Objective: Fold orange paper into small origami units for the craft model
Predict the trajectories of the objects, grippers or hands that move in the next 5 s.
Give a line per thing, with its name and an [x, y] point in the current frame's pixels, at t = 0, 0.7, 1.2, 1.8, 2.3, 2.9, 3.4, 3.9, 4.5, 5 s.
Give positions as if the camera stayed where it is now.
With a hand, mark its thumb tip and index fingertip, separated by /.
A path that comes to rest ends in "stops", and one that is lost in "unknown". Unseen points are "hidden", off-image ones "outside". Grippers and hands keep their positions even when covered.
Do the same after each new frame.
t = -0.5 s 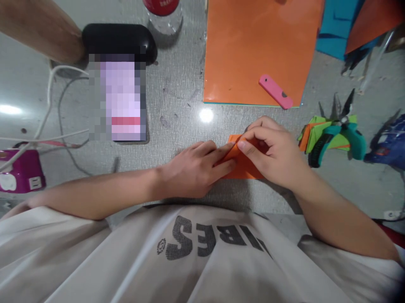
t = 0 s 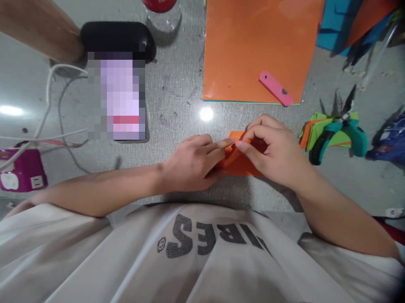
folded orange origami paper: [240, 157] [238, 156] [237, 156] [237, 154] [235, 151] [232, 146] [233, 148] [233, 148] [237, 149] [238, 149]
left hand: [222, 166]/[222, 160] [220, 159]/[213, 160] [219, 161]/[213, 157] [220, 159]/[221, 151] [219, 156]/[218, 146] [160, 108]/[139, 71] [136, 109]/[119, 79] [126, 104]/[114, 80] [220, 171]/[212, 141] [220, 168]/[223, 138]
right hand: [233, 141]/[248, 150] [232, 147]/[245, 155] [234, 148]/[228, 155] [238, 143]/[221, 145] [234, 140]/[223, 128] [231, 137]/[222, 124] [231, 138]/[221, 125] [229, 140]/[222, 125] [227, 147]/[224, 118] [227, 145]/[226, 110]

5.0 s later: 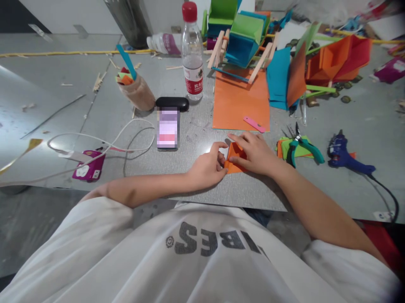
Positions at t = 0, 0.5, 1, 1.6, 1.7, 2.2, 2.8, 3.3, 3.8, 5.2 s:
folded orange origami paper: [237, 158] [238, 150] [238, 160] [236, 164] [236, 163] [229, 155] [226, 154] [223, 155] [223, 151] [224, 144]
left hand: [225, 171]/[226, 149] [220, 152]/[216, 136] [224, 156]/[222, 156] [229, 162]/[223, 159] [229, 162]/[223, 159] [223, 150]/[216, 150] [218, 142]/[212, 146] [218, 154]/[218, 151] [216, 148]/[210, 148] [217, 144]/[209, 139]
right hand: [229, 157]/[227, 136] [233, 150]/[238, 132] [241, 152]/[239, 147] [244, 160]/[248, 170] [243, 160]/[248, 169] [244, 150]/[243, 162] [233, 146]/[236, 156] [228, 151]/[228, 158] [217, 159]/[224, 152] [230, 143]/[227, 149]

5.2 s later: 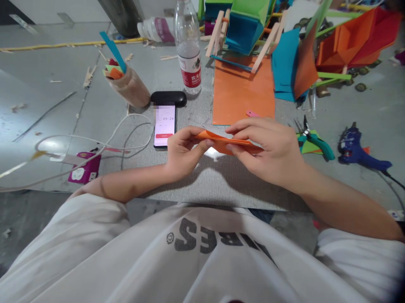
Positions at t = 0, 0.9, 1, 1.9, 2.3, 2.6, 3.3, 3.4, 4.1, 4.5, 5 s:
folded orange origami paper: [225, 143] [224, 142] [225, 143] [230, 149] stops
left hand: [217, 144]/[209, 138] [215, 143]/[212, 139] [216, 142]/[212, 139] [220, 140]/[216, 144] [220, 145]/[217, 144] [218, 143]/[217, 143] [217, 141]/[221, 139] [217, 141]/[220, 139] stops
right hand: [231, 143]/[229, 149] [234, 141]/[225, 150] [234, 141]/[224, 148] [230, 140]/[229, 138] [232, 138]/[230, 146] [231, 141]/[229, 149] [231, 141]/[230, 151] [231, 142]/[230, 152] [223, 154]/[226, 146] [234, 150]/[228, 151] [225, 151]/[233, 155]

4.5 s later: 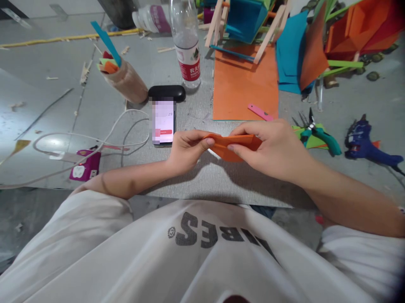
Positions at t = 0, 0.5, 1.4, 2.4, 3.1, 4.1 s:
left hand: [220, 137]/[220, 139] [219, 136]/[219, 137] [213, 142]/[208, 140] [217, 157]/[213, 150] [223, 154]/[225, 143] [192, 137]/[203, 134]
right hand: [234, 145]/[228, 147] [225, 146]/[234, 151] [242, 143]/[239, 147] [230, 149]/[228, 154] [242, 141]/[236, 147] [244, 146]/[236, 150]

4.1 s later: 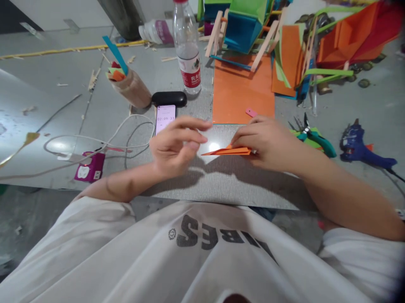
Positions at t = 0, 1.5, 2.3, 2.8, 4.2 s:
folded orange origami paper: [230, 151] [246, 155] [244, 154] [244, 156] [237, 160]
left hand: [192, 139]/[203, 137] [177, 135]/[159, 112] [177, 133]/[166, 116] [176, 133]/[165, 117] [239, 146]/[227, 151]
right hand: [241, 148]/[234, 153] [244, 160]/[239, 155] [245, 157]/[238, 157] [247, 157]/[240, 157] [231, 163]/[230, 156]

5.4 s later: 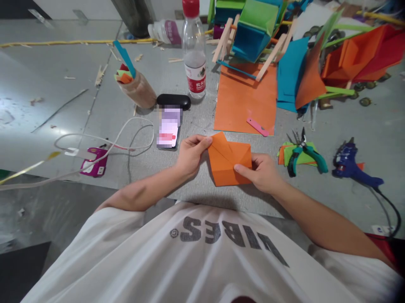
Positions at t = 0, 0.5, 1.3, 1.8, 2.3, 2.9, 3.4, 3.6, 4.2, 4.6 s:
folded orange origami paper: [229, 161] [231, 161] [232, 161] [230, 148] [230, 146] [232, 160] [233, 160] [233, 161] [234, 153] [235, 153]
left hand: [215, 135]/[206, 145] [225, 150]/[218, 152] [228, 157]/[218, 157] [220, 143]/[213, 143] [220, 143]/[214, 143] [219, 159]/[221, 146] [221, 158]/[222, 152] [221, 157]/[221, 155] [216, 151]/[214, 147] [212, 152]/[214, 147]
right hand: [229, 168]/[230, 165] [231, 170]/[234, 168] [233, 164]/[238, 164] unknown

